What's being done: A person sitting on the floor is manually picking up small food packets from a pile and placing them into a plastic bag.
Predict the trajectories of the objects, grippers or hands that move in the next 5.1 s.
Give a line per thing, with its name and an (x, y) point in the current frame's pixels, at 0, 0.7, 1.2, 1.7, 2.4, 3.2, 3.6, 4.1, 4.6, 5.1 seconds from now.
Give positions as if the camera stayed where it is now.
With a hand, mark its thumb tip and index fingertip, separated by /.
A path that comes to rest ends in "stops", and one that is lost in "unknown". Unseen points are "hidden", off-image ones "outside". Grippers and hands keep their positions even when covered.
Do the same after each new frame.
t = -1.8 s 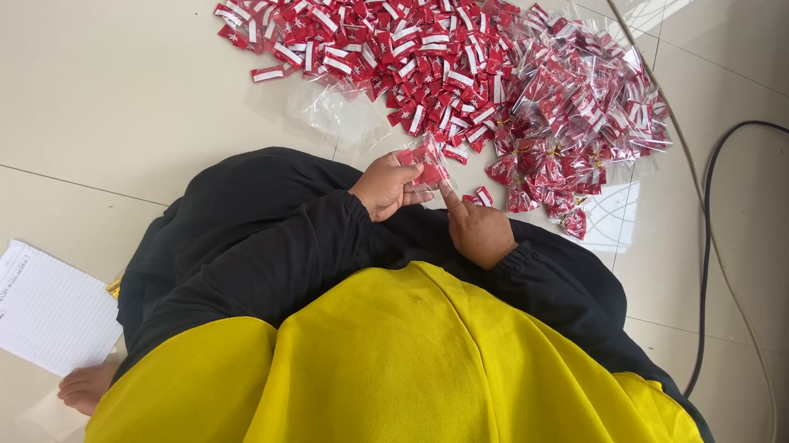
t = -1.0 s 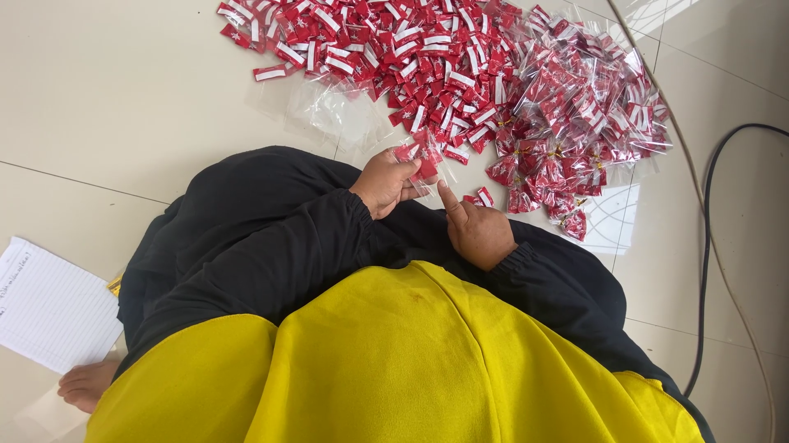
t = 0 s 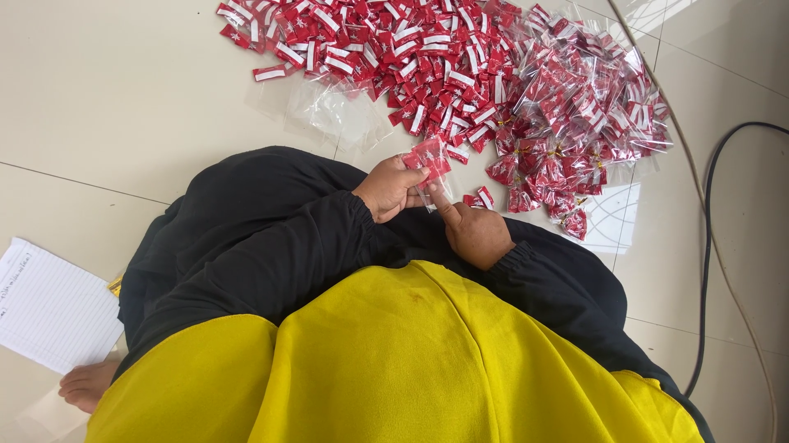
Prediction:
clear plastic bag with red packets: (429, 169) (430, 169) (430, 173) (428, 169) (419, 166) (429, 192) (516, 140) hidden hidden hidden
left hand: (424, 171)/(429, 161) (424, 169)/(431, 158) (423, 173)/(429, 162) (423, 171)/(429, 161) (414, 165)/(419, 160) (424, 185)/(428, 178) (411, 183)/(413, 177) (347, 103)/(345, 102) (353, 148)/(361, 127) (344, 104)/(349, 104)
right hand: (451, 221)/(434, 187) (450, 222)/(443, 184) (449, 219)/(443, 179) (454, 215)/(446, 176) (457, 215)/(446, 182) (454, 205)/(454, 186) (533, 162)/(538, 147) (516, 195)/(510, 182) (495, 201)/(489, 192) (490, 204)/(484, 194)

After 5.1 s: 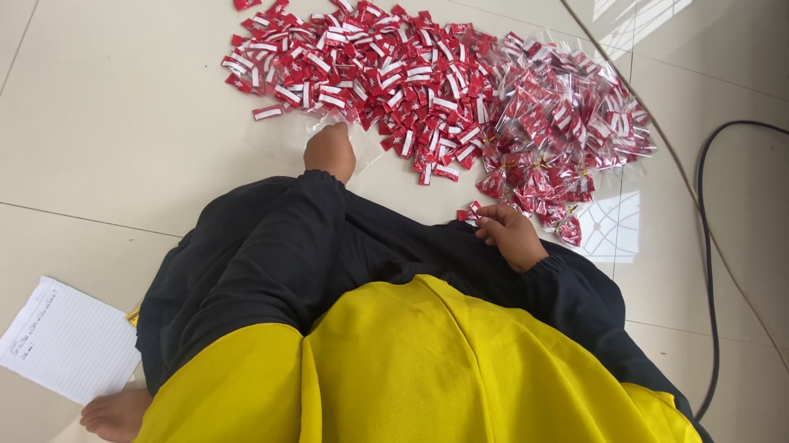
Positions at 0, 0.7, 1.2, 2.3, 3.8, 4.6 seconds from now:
small clear plastic bag: (335, 129) (425, 196) (453, 223) (399, 187) (403, 176) (405, 180)
left hand: (338, 136)/(343, 136) (426, 185)/(429, 177) (444, 223)/(468, 194) (383, 173)/(383, 169) (395, 172)/(401, 169) (400, 172)/(401, 170)
right hand: (484, 221)/(479, 212) (469, 214)/(467, 202) (468, 227)/(467, 213) (477, 203)/(476, 194) (452, 187)/(441, 155) (476, 188)/(465, 156)

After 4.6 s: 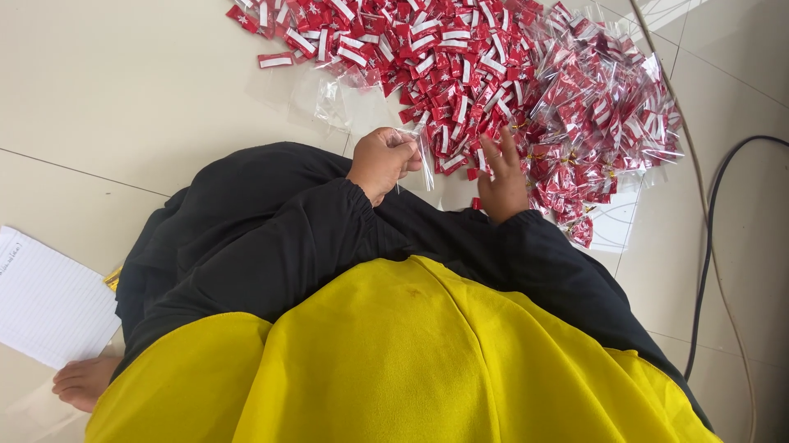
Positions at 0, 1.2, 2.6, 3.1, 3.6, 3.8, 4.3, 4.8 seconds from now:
red and white food packet: hidden hidden hidden (494, 167) (437, 184) (440, 181) (431, 170) (431, 167)
right hand: (485, 173)/(480, 137) (506, 167)/(513, 146) (493, 183)/(483, 172) (494, 178)/(496, 170) (446, 202)/(449, 194) (446, 198)/(452, 187) (458, 200)/(457, 186) (443, 215)/(440, 186)

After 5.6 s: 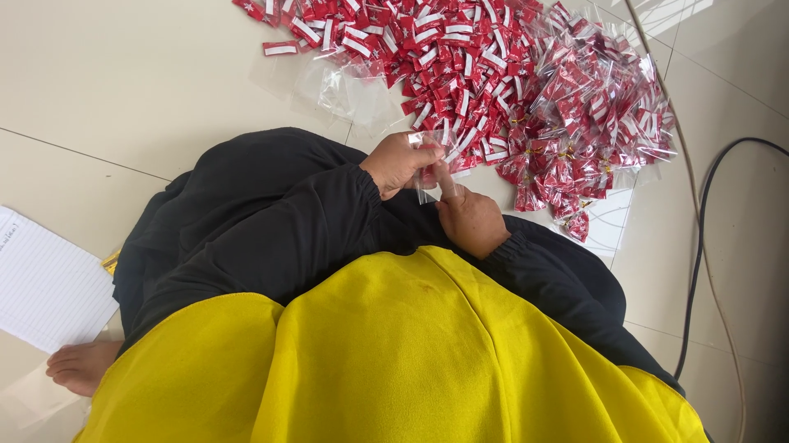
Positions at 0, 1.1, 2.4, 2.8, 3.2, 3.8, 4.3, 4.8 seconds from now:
small clear plastic bag: (432, 166) (417, 154) (412, 142) (415, 140) (428, 145) (437, 141) stops
red and white food packet: (430, 166) (414, 159) (412, 149) (416, 146) (422, 150) (431, 150) stops
red and white food packet: hidden hidden (475, 173) (458, 185) (449, 173) (452, 154) (450, 146) (453, 145)
left hand: (440, 147)/(436, 145) (420, 132)/(414, 133) (413, 132)/(408, 123) (414, 126)/(408, 122) (422, 130)/(416, 127) (427, 135)/(424, 131) (422, 127)/(420, 125) (427, 132)/(425, 128)
right hand: (442, 206)/(438, 170) (474, 168)/(465, 153) (481, 175)/(478, 152) (462, 179)/(464, 172) (458, 180)/(459, 168) (470, 169)/(475, 162) (472, 180)/(468, 155) (464, 187)/(470, 144)

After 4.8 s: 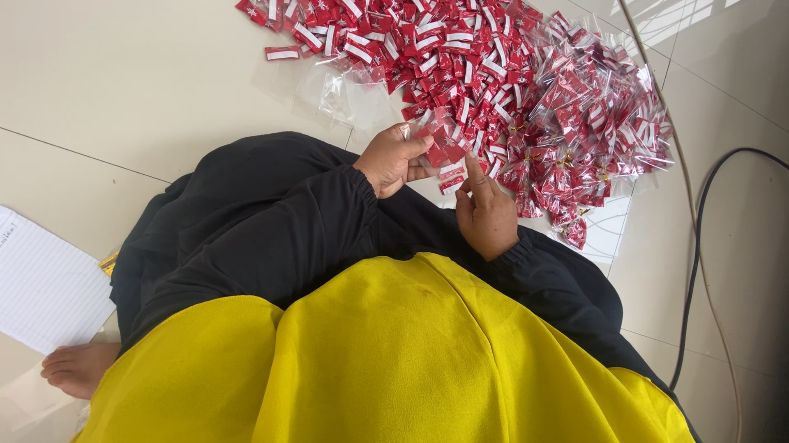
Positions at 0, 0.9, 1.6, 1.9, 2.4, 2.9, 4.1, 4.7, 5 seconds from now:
small clear plastic bag: (440, 141) (444, 159) (444, 160) (445, 164) (442, 161) (444, 161) (443, 160) (441, 162) (436, 153)
red and white food packet: (452, 150) (443, 168) (443, 167) (438, 172) (442, 164) (443, 165) (444, 153) (444, 160) (438, 153)
left hand: (427, 137)/(425, 133) (442, 154)/(444, 141) (443, 150)/(446, 144) (441, 157)/(444, 150) (437, 150)/(440, 142) (439, 154)/(444, 146) (438, 148)/(441, 143) (439, 149)/(441, 144) (434, 134)/(433, 132)
right hand: (464, 192)/(471, 150) (452, 199)/(456, 155) (453, 199)/(450, 155) (445, 205)/(440, 178) (456, 205)/(447, 164) (456, 203)/(448, 163) (474, 194)/(450, 162) (468, 193)/(445, 160) (470, 191)/(453, 164)

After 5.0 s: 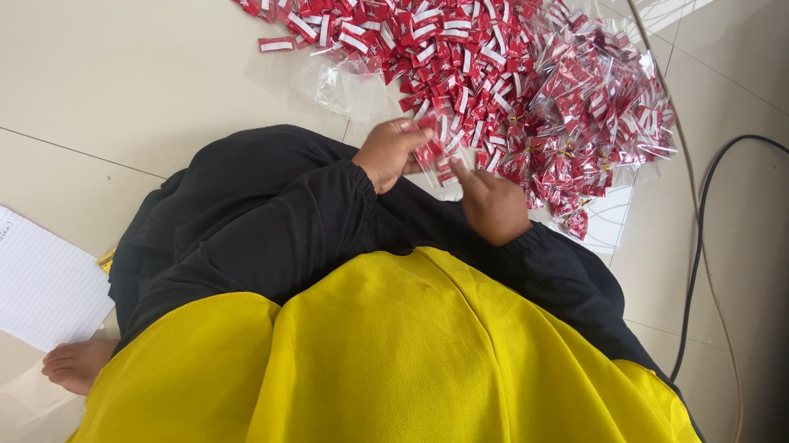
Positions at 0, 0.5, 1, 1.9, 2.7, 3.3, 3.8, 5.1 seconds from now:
small clear plastic bag: (434, 148) (424, 133) (423, 139) (424, 134) (453, 170) (448, 161) (448, 162) (449, 182)
red and white food packet: (436, 148) (427, 139) (425, 140) (423, 138) hidden hidden hidden hidden
red and white food packet: hidden (451, 176) (479, 174) (457, 173) (472, 163) (467, 160) (465, 160) (451, 174)
left hand: (432, 129)/(431, 127) (421, 120)/(417, 117) (421, 121)/(416, 118) (416, 118)/(413, 116) (441, 169)/(445, 157) (437, 147)/(438, 144) (437, 151)/(437, 146) (446, 182)/(450, 170)
right hand: (469, 186)/(451, 159) (463, 192)/(449, 189) (485, 181)/(482, 163) (467, 183)/(471, 178) (477, 175)/(493, 171) (492, 183)/(481, 169) (488, 183)/(471, 167) (481, 194)/(461, 168)

